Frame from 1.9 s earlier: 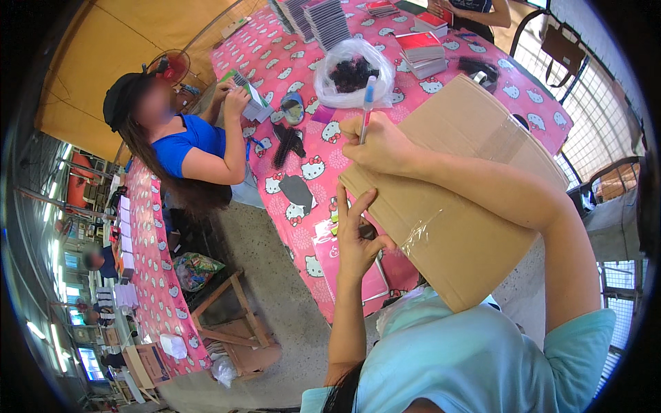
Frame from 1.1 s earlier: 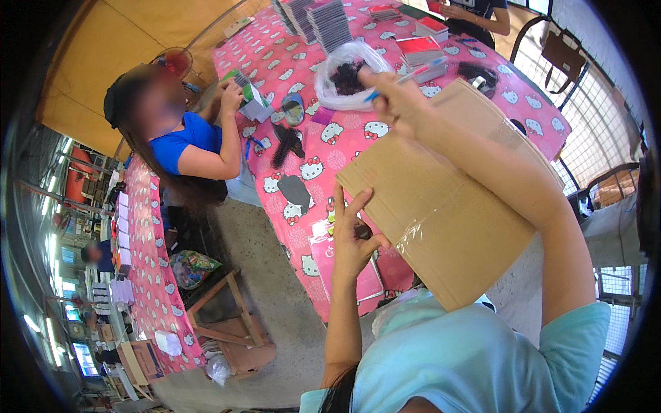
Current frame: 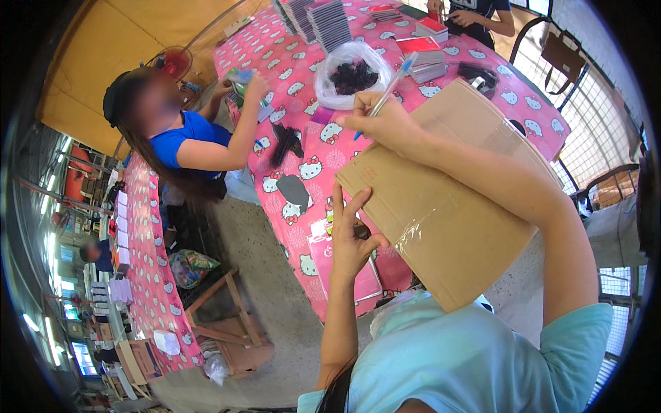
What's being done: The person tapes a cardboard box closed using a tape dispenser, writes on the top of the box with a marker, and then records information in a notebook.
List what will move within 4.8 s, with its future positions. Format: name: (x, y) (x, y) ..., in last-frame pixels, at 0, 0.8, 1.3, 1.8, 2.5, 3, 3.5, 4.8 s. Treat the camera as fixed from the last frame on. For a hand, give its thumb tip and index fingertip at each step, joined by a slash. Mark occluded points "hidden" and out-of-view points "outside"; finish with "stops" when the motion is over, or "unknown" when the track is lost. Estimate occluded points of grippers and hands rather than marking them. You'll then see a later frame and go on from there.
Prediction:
ballpoint pen with blue cap: (384, 98) (364, 109) (366, 108) (384, 116) (386, 111) (386, 109) (381, 111) (398, 106)
right hand: (346, 127)/(369, 124) (348, 143)/(364, 136) (351, 141)/(365, 135) (364, 147)/(384, 141) (366, 145)/(381, 141) (369, 143)/(389, 136) (368, 144)/(381, 139) (355, 134)/(382, 131)

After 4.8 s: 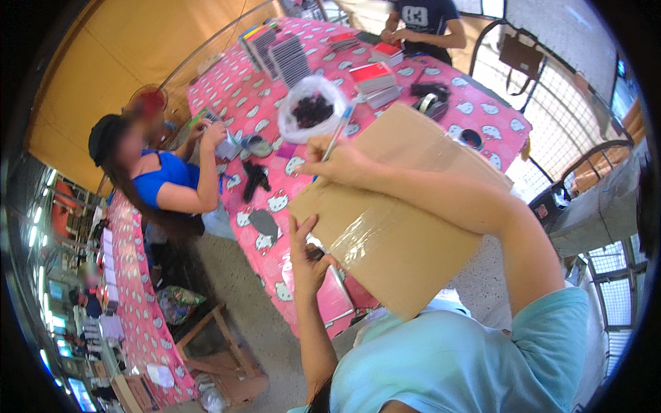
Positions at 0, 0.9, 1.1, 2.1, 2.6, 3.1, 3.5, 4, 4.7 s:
left hand: (342, 258)/(311, 218) (317, 239)/(302, 211) (317, 239)/(303, 213) (317, 241)/(304, 217) (322, 240)/(308, 214) (320, 240)/(307, 216) (323, 238)/(309, 213) (322, 237)/(308, 213) (313, 239)/(300, 215)
right hand: (297, 171)/(322, 164) (293, 174)/(306, 172) (291, 174)/(308, 170) (292, 143)/(306, 156) (295, 142)/(310, 159) (292, 149)/(305, 167) (292, 164)/(304, 170) (292, 171)/(306, 172) (283, 175)/(294, 173)

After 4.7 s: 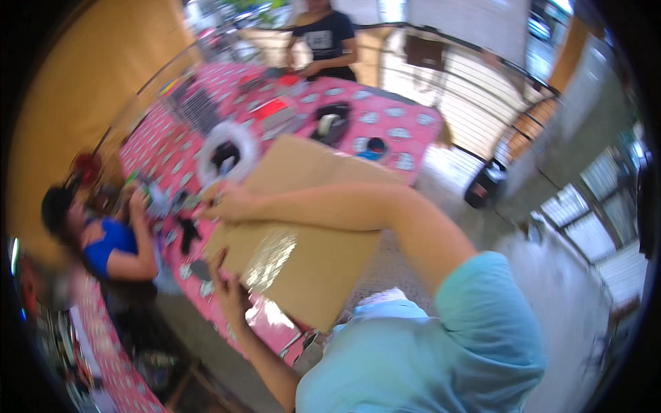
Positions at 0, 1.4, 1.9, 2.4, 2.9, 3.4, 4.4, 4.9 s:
ballpoint pen with blue cap: (229, 186) (278, 103) (223, 192) (227, 189) (223, 183) (224, 183) (222, 186) (220, 187)
right hand: (196, 219)/(208, 216) (251, 93)/(251, 102) (204, 223)/(221, 214) (217, 214)/(226, 205) stops

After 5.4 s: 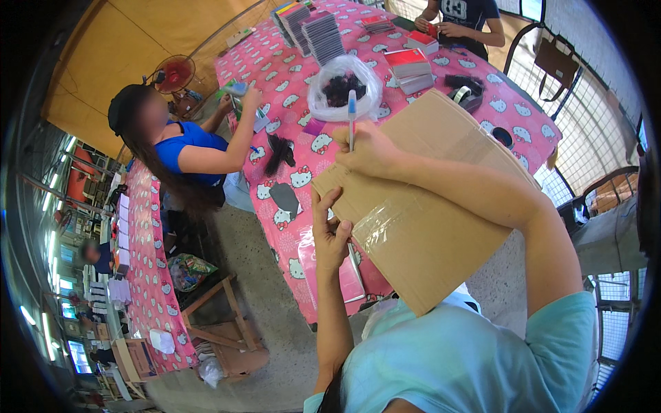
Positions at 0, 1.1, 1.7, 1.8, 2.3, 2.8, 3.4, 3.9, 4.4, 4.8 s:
ballpoint pen with blue cap: (352, 122) (487, 201) (569, 149) (563, 201) outside outside outside hidden outside (478, 317)
small pink and gray stamp: hidden (484, 254) (561, 157) (554, 217) outside outside outside hidden hidden hidden
left hand: (350, 220)/(336, 189) (507, 269)/(470, 241) (565, 300)/(535, 303) (569, 346)/(542, 356) unknown
right hand: (341, 152)/(354, 146) (513, 238)/(444, 222) (567, 135)/(551, 142) (564, 182)/(546, 208) outside outside outside unknown

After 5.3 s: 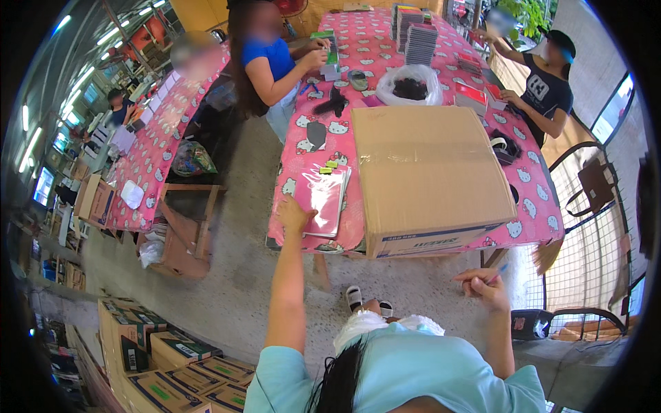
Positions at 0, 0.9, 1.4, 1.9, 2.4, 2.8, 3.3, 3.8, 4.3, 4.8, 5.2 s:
ballpoint pen with blue cap: (493, 281) (506, 145) (493, 129) (492, 129) (495, 127) (493, 133) (494, 134) (514, 158) (544, 222) (526, 214) (473, 233)
pink spiral notebook with binder clip: (321, 201) (452, 162) (431, 156) (413, 162) (415, 155) (408, 169) (411, 163) (415, 163) (419, 151) (424, 151) (416, 152)
left hand: (313, 212)/(287, 196) (454, 218)/(468, 195) (369, 177)/(360, 131) (470, 215)/(490, 184) (452, 188)/(453, 152) (317, 198)/(284, 158) (425, 207)/(423, 164) (414, 203)/(412, 157) (433, 242)/(446, 209) (436, 211)/(443, 185) (366, 154)/(339, 110)
right hand: (473, 280)/(458, 281) (502, 141)/(474, 138) (473, 156)/(466, 140) (481, 132)/(476, 149) (493, 129)/(477, 150) (473, 155)/(466, 143) (474, 157)/(467, 141) (487, 167)/(484, 151) (521, 215)/(511, 210) (500, 212)/(494, 206) (455, 243)/(481, 205)

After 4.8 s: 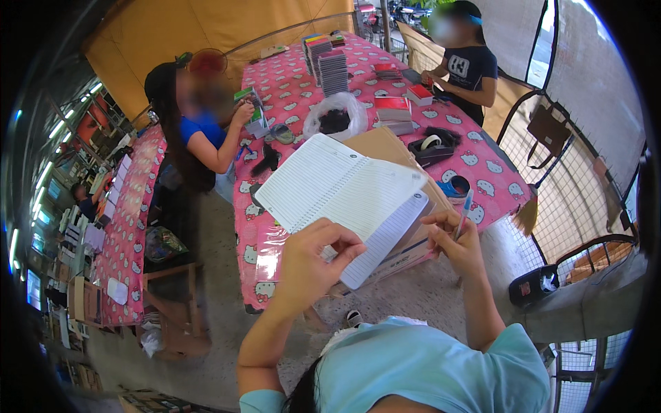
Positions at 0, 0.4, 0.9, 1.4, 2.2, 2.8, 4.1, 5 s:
ballpoint pen with blue cap: (463, 217) (412, 256) (452, 224) (448, 225) stops
pink spiral notebook with binder clip: (333, 202) (334, 200) (344, 200) (352, 203) stops
left hand: (357, 256)/(356, 230) (296, 212)/(261, 180) (339, 236)/(275, 206) (383, 260)/(391, 247) stops
right hand: (432, 227)/(426, 222) (393, 273)/(415, 224) (421, 243)/(441, 201) (418, 254)/(435, 216) (420, 250)/(436, 207) stops

